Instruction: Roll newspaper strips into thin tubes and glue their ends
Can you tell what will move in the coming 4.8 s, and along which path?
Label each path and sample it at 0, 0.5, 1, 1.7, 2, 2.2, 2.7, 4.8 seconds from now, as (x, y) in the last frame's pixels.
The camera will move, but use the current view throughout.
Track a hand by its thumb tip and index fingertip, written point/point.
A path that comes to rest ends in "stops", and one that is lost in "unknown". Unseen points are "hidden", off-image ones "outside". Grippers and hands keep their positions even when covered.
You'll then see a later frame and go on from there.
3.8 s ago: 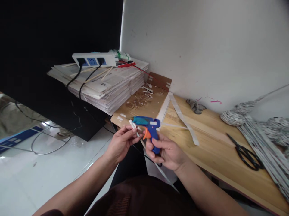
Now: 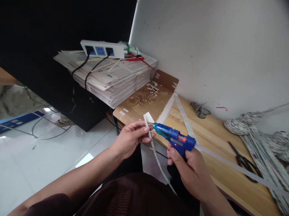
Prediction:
blue hot glue gun: (176, 138) (173, 141) (174, 139) (176, 137) (176, 137) (176, 137) (175, 137) (199, 139)
thin rolled newspaper tube: (157, 158) (156, 157) (155, 157) (155, 158) (155, 158) (155, 158) (154, 158) (178, 157)
left hand: (150, 128)/(150, 125) (149, 129)/(149, 125) (149, 129)/(149, 126) (149, 129)/(150, 126) (149, 128)/(150, 127) (149, 127)/(150, 127) (148, 125)/(150, 125) (172, 123)/(171, 124)
right hand: (170, 151)/(167, 153) (168, 153)/(163, 146) unknown

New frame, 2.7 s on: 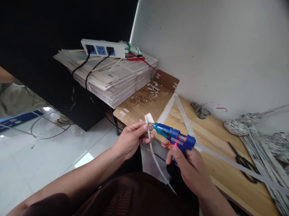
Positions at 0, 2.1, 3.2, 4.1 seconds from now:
blue hot glue gun: (177, 137) (199, 139) (228, 121) (229, 122)
thin rolled newspaper tube: (155, 158) (178, 158) (207, 144) (206, 144)
left hand: (149, 126)/(151, 126) (173, 124)/(172, 124) (207, 111)/(205, 110) (205, 112)/(204, 111)
right hand: (172, 146)/(169, 161) (194, 146)/(192, 156) (223, 125)/(214, 129) (223, 125)/(219, 132)

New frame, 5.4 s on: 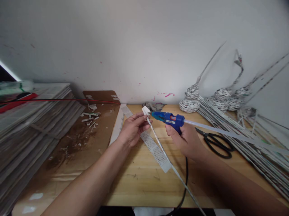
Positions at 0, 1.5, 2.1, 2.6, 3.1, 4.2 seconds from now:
blue hot glue gun: (170, 119) hidden (98, 141) stops
thin rolled newspaper tube: (167, 158) (158, 178) (149, 176) (166, 167) (174, 163) (185, 162)
left hand: (148, 117)/(147, 114) (145, 130)/(149, 121) (140, 124)/(139, 118) (150, 118)/(151, 114) (150, 118)/(149, 116) (150, 119)/(149, 117)

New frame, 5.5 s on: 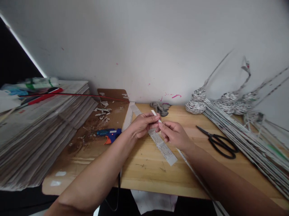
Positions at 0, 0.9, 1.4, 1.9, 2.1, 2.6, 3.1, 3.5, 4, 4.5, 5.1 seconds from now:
thin rolled newspaper tube: (184, 157) (186, 159) (181, 161) (182, 161) (184, 160) (182, 160) (184, 160) (184, 160) (190, 160) (190, 160) (187, 160)

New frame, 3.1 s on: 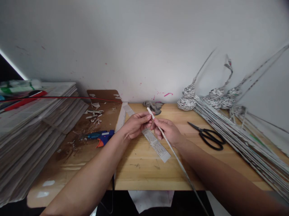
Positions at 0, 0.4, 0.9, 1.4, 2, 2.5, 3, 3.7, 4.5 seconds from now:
thin rolled newspaper tube: (176, 156) (176, 156) (181, 156) (181, 155) (179, 155) (185, 163) (187, 165) (180, 160) (183, 156)

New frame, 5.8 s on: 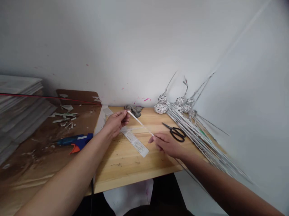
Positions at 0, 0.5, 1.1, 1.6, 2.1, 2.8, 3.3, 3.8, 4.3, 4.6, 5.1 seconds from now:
thin rolled newspaper tube: (165, 147) (204, 126) hidden hidden hidden hidden hidden hidden hidden hidden hidden
flat newspaper strip: (131, 137) (131, 137) (131, 137) (130, 135) (164, 98) (125, 159) (131, 161) (135, 153) (136, 152) (137, 151) (138, 151)
left hand: (129, 110)/(129, 113) (133, 117)/(132, 116) (124, 109)/(124, 110) (126, 111)/(126, 111) (134, 114)/(141, 134) (125, 107)/(131, 109) (131, 111)/(136, 111) (133, 115)/(134, 115) (132, 115)/(131, 115) (131, 114)/(130, 114) (130, 112)/(131, 116)
right hand: (153, 137)/(151, 143) (191, 117)/(190, 120) (163, 121)/(162, 122) (140, 140)/(141, 141) (184, 119)/(188, 118) (139, 192)/(139, 183) (138, 130)/(137, 130) (129, 123)/(133, 126) (132, 113)/(131, 112) (132, 111)/(136, 112) (131, 123)/(132, 125)

